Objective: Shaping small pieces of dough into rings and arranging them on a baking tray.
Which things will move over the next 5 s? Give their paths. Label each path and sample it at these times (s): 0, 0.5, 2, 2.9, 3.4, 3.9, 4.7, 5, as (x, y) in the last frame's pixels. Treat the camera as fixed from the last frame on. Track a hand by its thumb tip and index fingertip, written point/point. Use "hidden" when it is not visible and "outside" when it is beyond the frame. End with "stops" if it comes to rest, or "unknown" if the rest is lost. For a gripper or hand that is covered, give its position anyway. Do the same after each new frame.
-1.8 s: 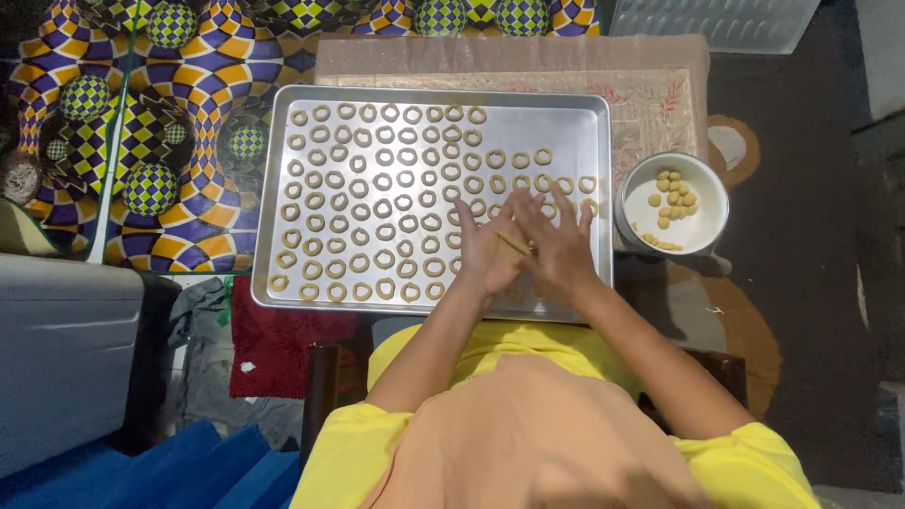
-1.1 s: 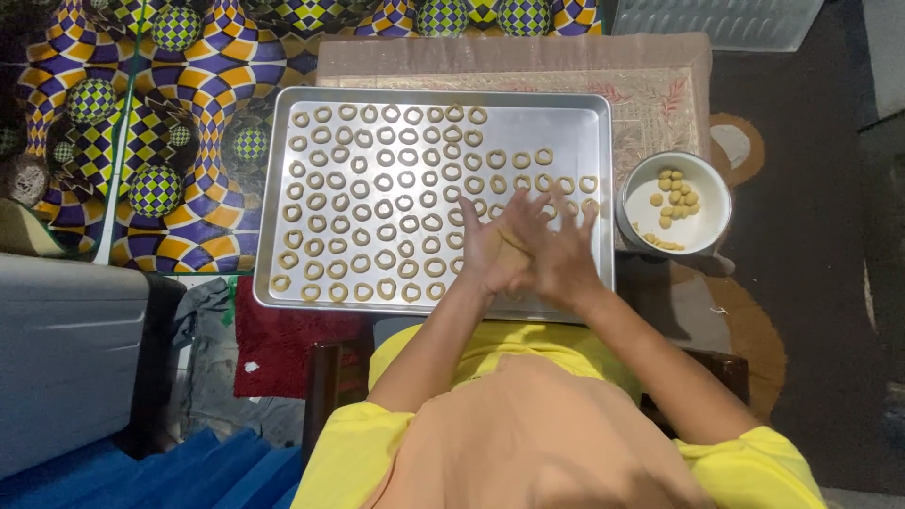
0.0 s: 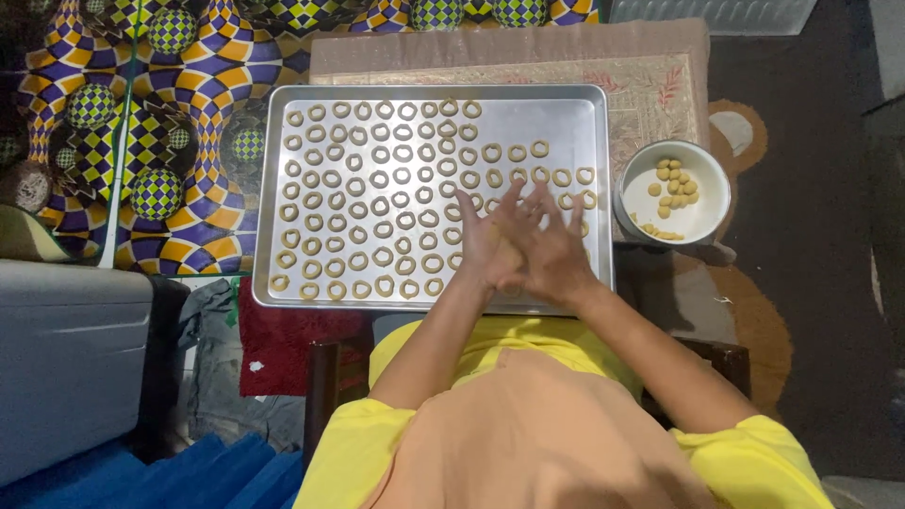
yellow dough piece: (509, 240) (509, 237) (516, 237) (532, 206) (560, 169) (564, 144) stops
left hand: (453, 191)/(520, 178) (454, 194)/(520, 181) (470, 193)/(537, 181) (534, 189)/(537, 188) (552, 153)/(546, 156) (552, 145)/(546, 139) stops
right hand: (491, 295)/(494, 212) (494, 285)/(501, 208) (514, 252)/(514, 197) (528, 215)/(538, 196) (565, 179)/(570, 173) (572, 146)/(569, 144) (563, 146)/(564, 143) (559, 144)/(565, 148)

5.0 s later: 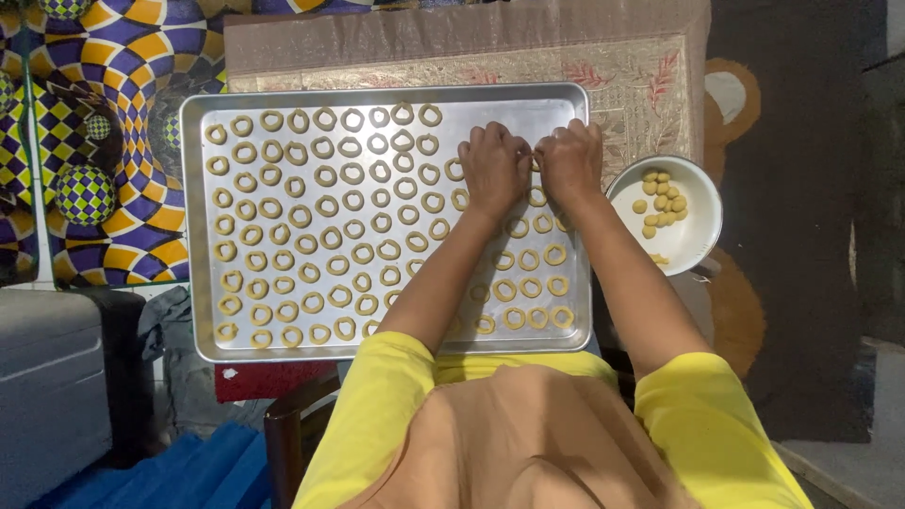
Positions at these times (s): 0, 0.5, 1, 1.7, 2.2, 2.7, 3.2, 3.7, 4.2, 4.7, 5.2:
yellow dough piece: hidden hidden (655, 184) (488, 319) hidden hidden hidden hidden (488, 310) (490, 303) (479, 297)
left hand: (524, 155)/(524, 153) (531, 170)/(532, 168) (515, 188)/(508, 166) (422, 257)/(488, 227) (411, 262)/(477, 221) (407, 269)/(475, 232) (417, 272)/(483, 243) (425, 265)/(488, 231) (420, 271)/(487, 233) (421, 263)/(496, 228) (411, 266)/(485, 230)
right hand: (535, 148)/(542, 153) (636, 163)/(642, 167) (634, 210)/(638, 201) (481, 332)/(487, 297) (464, 364)/(479, 294) (462, 387)/(467, 316) (467, 397)/(466, 319) (474, 398)/(466, 320) (484, 376)/(480, 298) (502, 360)/(498, 273) (577, 275)/(582, 262)

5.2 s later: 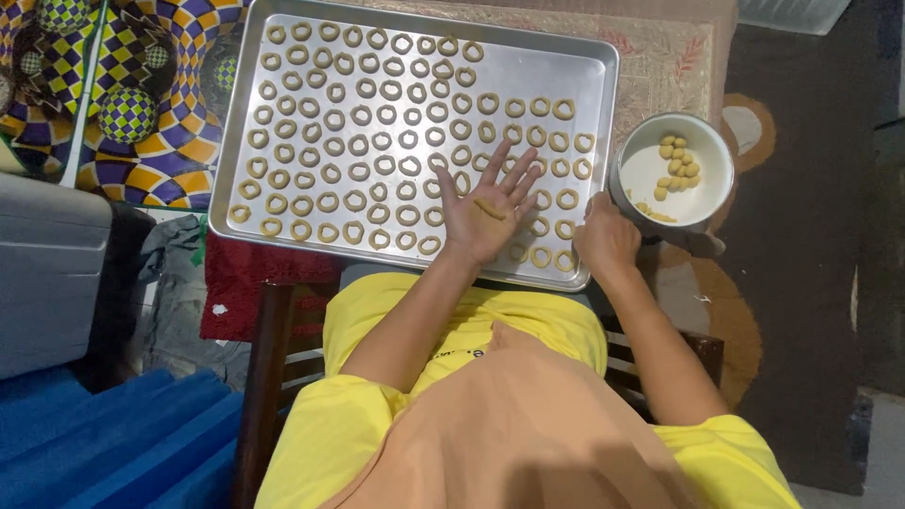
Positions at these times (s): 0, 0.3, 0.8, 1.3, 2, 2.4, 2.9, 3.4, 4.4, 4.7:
yellow dough piece: (489, 209) (478, 207) (486, 209) (495, 210) (508, 211) hidden hidden hidden hidden (495, 211)
left hand: (431, 166)/(506, 142) (421, 163)/(495, 139) (441, 161)/(514, 144) (434, 150)/(507, 140) (445, 152)/(517, 141) (443, 149)/(519, 134) (454, 149)/(522, 139) (449, 148)/(515, 139) (455, 164)/(523, 153) (455, 163)/(520, 155)
right hand: (582, 231)/(589, 218) (587, 232)/(593, 222) (472, 262)/(477, 182) (476, 264)/(485, 184) (482, 249)/(492, 174) (486, 269)/(487, 189) (482, 272)/(478, 190) (477, 287)/(471, 197) (479, 264)/(481, 181) (479, 263)/(482, 183)

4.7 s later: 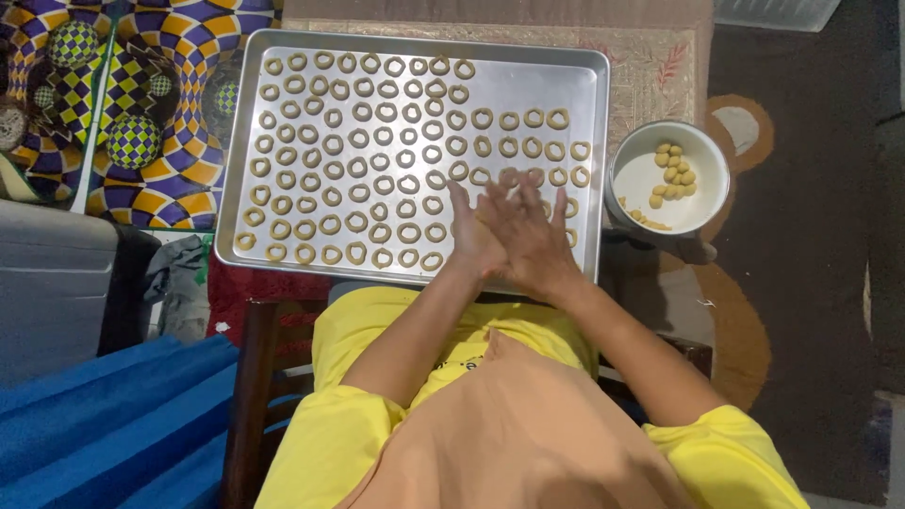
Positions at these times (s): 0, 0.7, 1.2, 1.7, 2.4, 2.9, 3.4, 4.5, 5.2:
yellow dough piece: (489, 226) (504, 220) (533, 200) (522, 195) (525, 199) (529, 200) (527, 203) (573, 126) (574, 119)
left hand: (449, 181)/(512, 170) (464, 178)/(532, 167) (540, 195)/(538, 193) (520, 192)/(516, 186) (520, 197)/(514, 181) (526, 200)/(523, 188) (524, 201)/(522, 190) (561, 130)/(567, 115) (556, 121)/(561, 114)
right hand: (476, 280)/(475, 200) (497, 227)/(501, 209) (542, 185)/(534, 176) (520, 219)/(527, 179) (533, 205)/(534, 191) (533, 206)/(546, 188) (531, 197)/(531, 185) (580, 120)/(579, 116) (583, 111)/(586, 113)

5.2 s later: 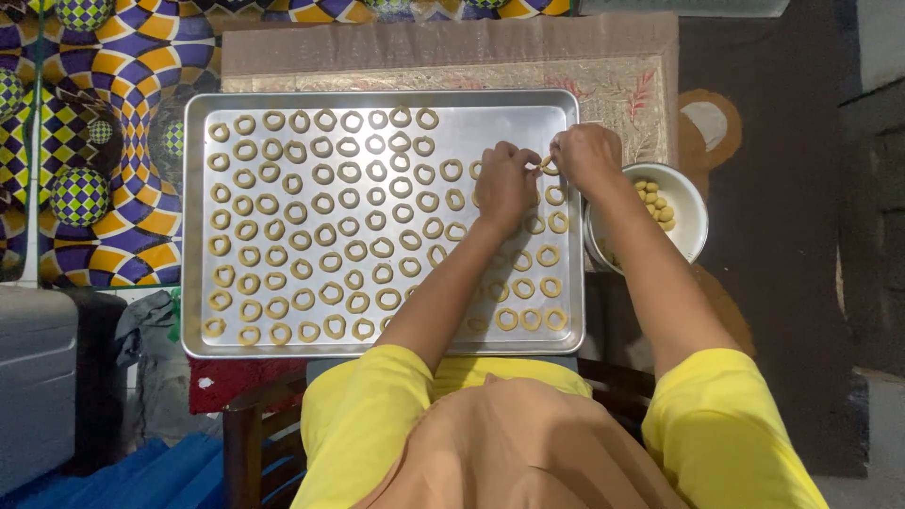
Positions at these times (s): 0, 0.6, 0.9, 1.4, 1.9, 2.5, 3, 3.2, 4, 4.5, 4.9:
yellow dough piece: hidden hidden hidden hidden hidden (644, 185) (509, 265) (500, 272) (461, 304) (461, 306) (462, 293)
left hand: (531, 174)/(535, 166) (540, 161)/(535, 157) (540, 159)/(535, 158) (540, 160)/(534, 161) (512, 184)/(516, 167) (502, 279)/(499, 261) (454, 245)/(494, 227) (397, 249)/(447, 219) (381, 255)/(440, 213) (395, 267)/(461, 231) (381, 261)/(446, 218)
right hand: (557, 154)/(560, 155) (554, 157)/(557, 155) (555, 160)/(555, 160) (554, 160)/(554, 158) (639, 172)/(639, 165) (628, 197)/(643, 195) (517, 257)/(523, 252) (442, 371)/(436, 307) (451, 398)/(438, 317) (450, 379)/(454, 290) (451, 390)/(441, 312)

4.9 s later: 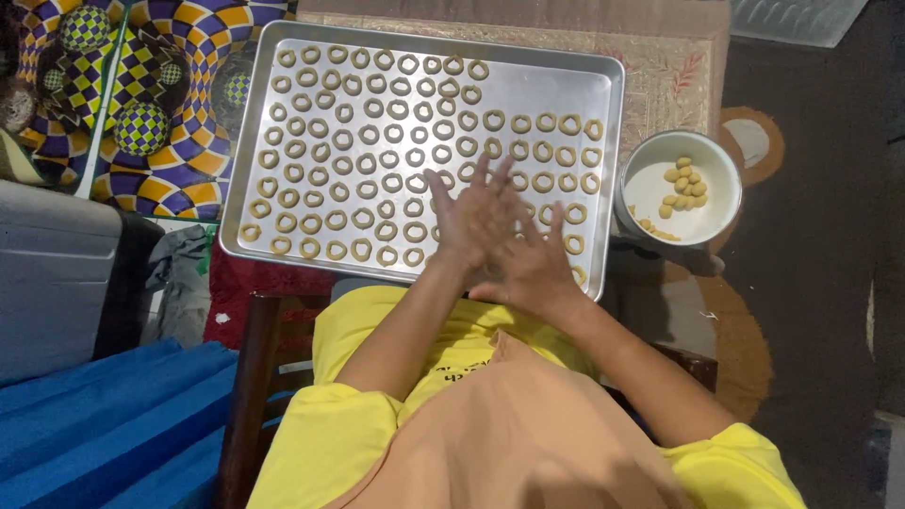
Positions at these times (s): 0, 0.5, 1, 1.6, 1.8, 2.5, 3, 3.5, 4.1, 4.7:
yellow dough piece: (492, 216) (474, 223) (482, 229) (502, 238) (499, 237) (488, 232) hidden hidden hidden hidden
left hand: (420, 175)/(486, 149) (420, 176)/(492, 157) (431, 182)/(505, 170) (439, 181)/(515, 180) (438, 172)/(509, 168) (443, 179)/(516, 177) (438, 177)/(510, 170) (440, 179)/(509, 169) (439, 178)/(508, 170) (443, 178)/(520, 171)
right hand: (468, 304)/(470, 227) (470, 312)/(462, 235) (474, 290)/(477, 210) (492, 268)/(500, 191) (481, 312)/(468, 225) (479, 292)/(479, 208) (474, 307)/(464, 226) (476, 322)/(454, 238) (469, 318)/(456, 235) (482, 310)/(466, 228)

